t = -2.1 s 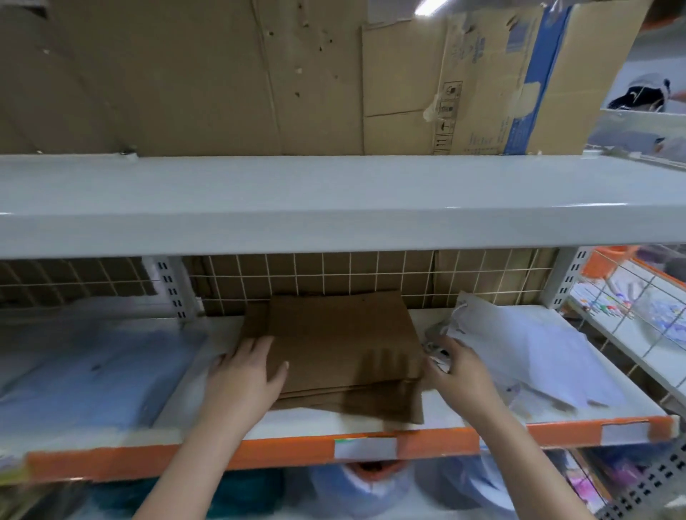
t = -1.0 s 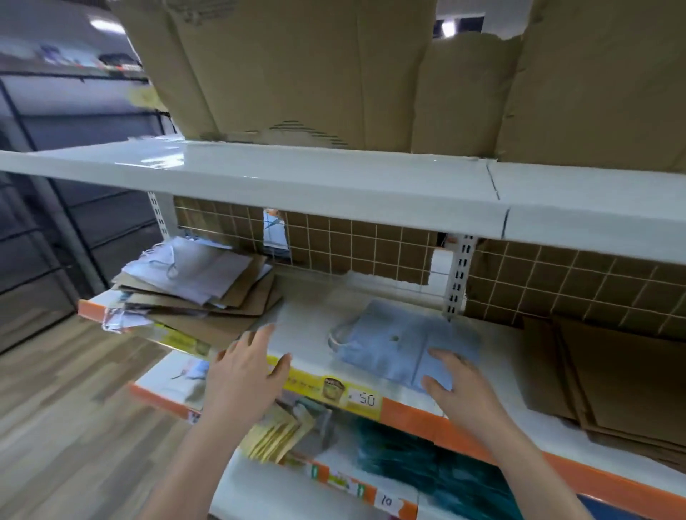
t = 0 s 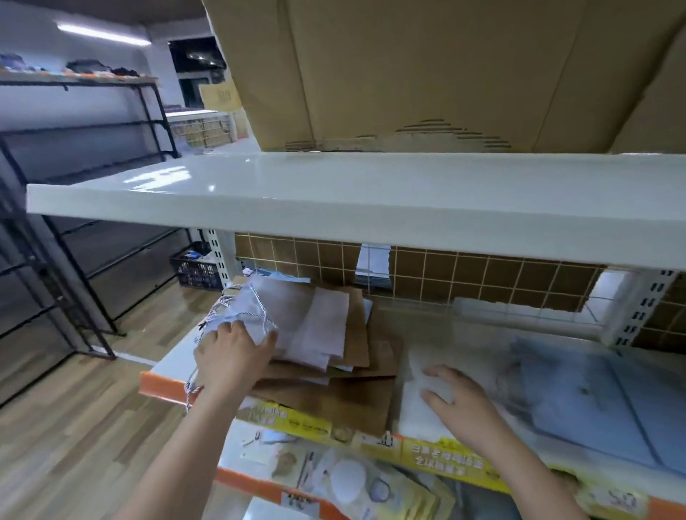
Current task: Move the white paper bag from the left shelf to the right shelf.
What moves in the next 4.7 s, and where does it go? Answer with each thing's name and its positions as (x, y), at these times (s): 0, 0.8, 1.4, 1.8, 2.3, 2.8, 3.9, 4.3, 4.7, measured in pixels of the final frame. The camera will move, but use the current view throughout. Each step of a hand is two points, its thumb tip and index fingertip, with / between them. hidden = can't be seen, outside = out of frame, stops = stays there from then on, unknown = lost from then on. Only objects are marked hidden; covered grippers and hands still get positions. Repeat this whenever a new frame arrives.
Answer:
translucent white bag with rope handles: (260, 313) (253, 316) (236, 317) (293, 325) (386, 346) (523, 405) outside outside outside
translucent white bag with rope handles: (314, 324) (314, 324) (298, 325) (377, 330) (538, 394) outside outside outside outside
left hand: (273, 327)/(237, 327) (197, 324)/(193, 315) (173, 326)/(181, 310) (232, 336)/(238, 317) (336, 350)/(331, 334) (506, 443)/(496, 421) outside outside outside
right hand: (421, 390)/(419, 369) (342, 359)/(345, 350) (320, 347)/(327, 339) (419, 364)/(431, 339) (611, 467)/(624, 434) outside outside outside outside

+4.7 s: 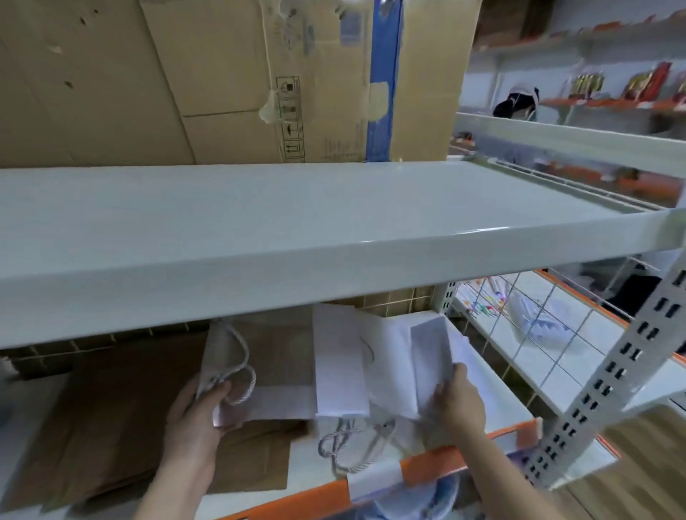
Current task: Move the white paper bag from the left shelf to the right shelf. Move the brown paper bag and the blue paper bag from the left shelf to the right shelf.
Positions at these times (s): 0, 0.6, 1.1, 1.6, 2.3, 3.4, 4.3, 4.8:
translucent white bag with rope handles: (284, 365) (383, 353) stops
translucent white bag with rope handles: (397, 365) (445, 363) hidden hidden hidden hidden hidden hidden
left hand: (228, 382)/(223, 366) (351, 365)/(322, 334) (340, 366)/(331, 349) (185, 402)/(180, 376) outside unknown
right hand: (445, 391)/(450, 380) (440, 370)/(443, 370) (434, 376)/(443, 364) (337, 388)/(341, 367) outside outside outside outside

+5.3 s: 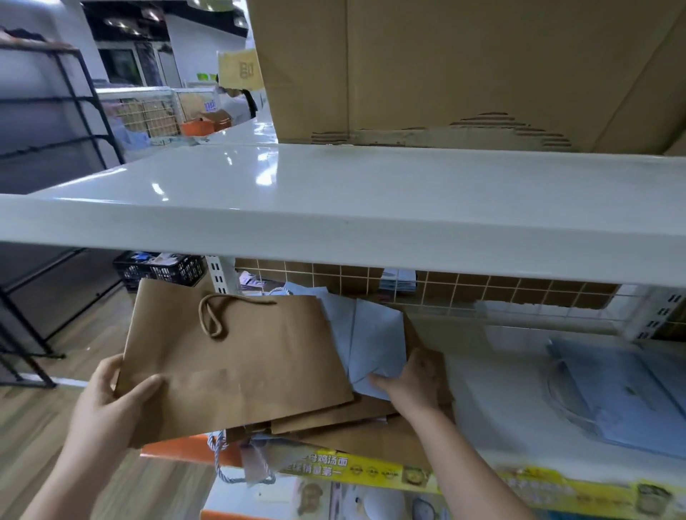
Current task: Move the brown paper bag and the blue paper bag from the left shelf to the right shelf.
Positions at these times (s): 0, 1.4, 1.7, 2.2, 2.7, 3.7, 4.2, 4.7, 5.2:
brown paper bag with looped handle: (230, 359) (370, 352) (440, 357) (540, 381) (598, 372) outside outside outside outside
light blue paper bag: (352, 341) (508, 372) (587, 396) (680, 417) outside (649, 402) stops
left hand: (163, 378)/(151, 354) (308, 365)/(306, 355) (385, 369)/(378, 353) (524, 419)/(523, 405) (587, 393)/(591, 385) outside outside outside outside
right hand: (365, 371)/(416, 347) (554, 412)/(570, 382) (661, 441)/(676, 414) outside outside outside outside outside outside

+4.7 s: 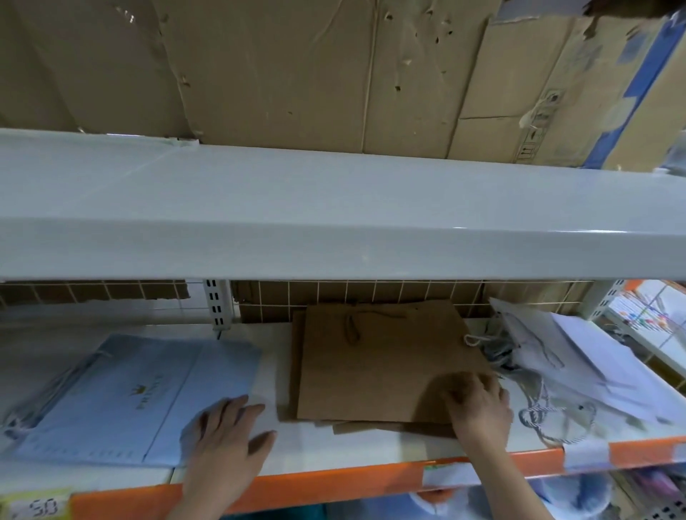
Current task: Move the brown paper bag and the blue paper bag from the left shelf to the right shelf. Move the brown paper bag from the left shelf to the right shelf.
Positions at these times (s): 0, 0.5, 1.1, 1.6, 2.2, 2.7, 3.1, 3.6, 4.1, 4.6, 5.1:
brown paper bag with looped handle: (388, 365) (399, 348) stops
left hand: (271, 442)/(259, 439) (274, 429)/(269, 408) (138, 413)/(153, 397) outside outside outside outside outside outside outside outside
right hand: (448, 394)/(461, 380) (431, 383)/(442, 368) (290, 401)/(291, 371) (39, 453)/(65, 406) outside outside outside outside outside outside outside

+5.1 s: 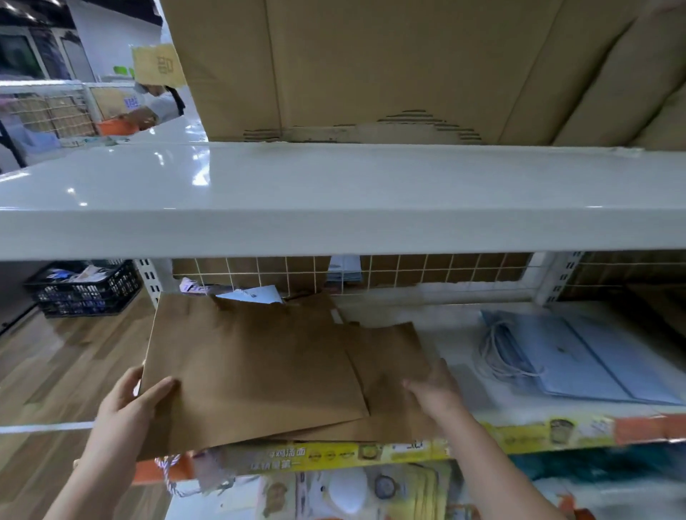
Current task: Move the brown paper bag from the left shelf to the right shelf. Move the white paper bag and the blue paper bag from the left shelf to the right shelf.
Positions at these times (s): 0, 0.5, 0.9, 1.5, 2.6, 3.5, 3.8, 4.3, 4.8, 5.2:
brown paper bag: (252, 372) (361, 357) (468, 365) (606, 373) (652, 335) outside stops
brown paper bag: (364, 388) (455, 413) (579, 430) outside outside hidden hidden hidden hidden hidden
left hand: (177, 377)/(168, 364) (299, 357)/(297, 345) (431, 372)/(419, 359) (580, 380)/(598, 382) (641, 333)/(638, 330) outside outside outside outside (668, 417)/(612, 401)
right hand: (404, 382)/(433, 364) (517, 386)/(526, 364) (685, 420)/outside outside outside outside outside outside outside outside

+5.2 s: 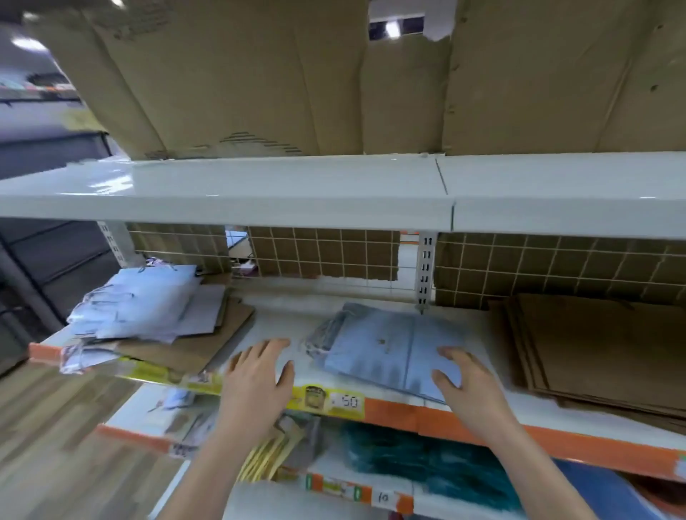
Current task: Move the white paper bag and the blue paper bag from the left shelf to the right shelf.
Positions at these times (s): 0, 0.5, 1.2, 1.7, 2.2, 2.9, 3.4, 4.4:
translucent white bag with rope handles: (177, 311) (177, 311) (177, 311) (176, 318) (148, 318) (151, 362) (149, 350) (219, 314)
translucent white bag with rope handles: (139, 303) (139, 303) (139, 303) (139, 303) (139, 303) (155, 324) (191, 292) (287, 328)
left hand: (290, 366)/(286, 356) (181, 361)/(185, 355) (133, 320)/(119, 318) (131, 311)/(116, 317) (83, 300)/(89, 294) (107, 325)/(114, 321) (102, 316)/(109, 313) (161, 308)/(163, 303)
right hand: (433, 369)/(435, 347) (320, 351)/(324, 335) (255, 322)/(259, 311) (218, 325)/(230, 316) (206, 311)/(210, 310) (184, 317)/(191, 323) (218, 298)/(218, 301) (343, 342)/(341, 328)

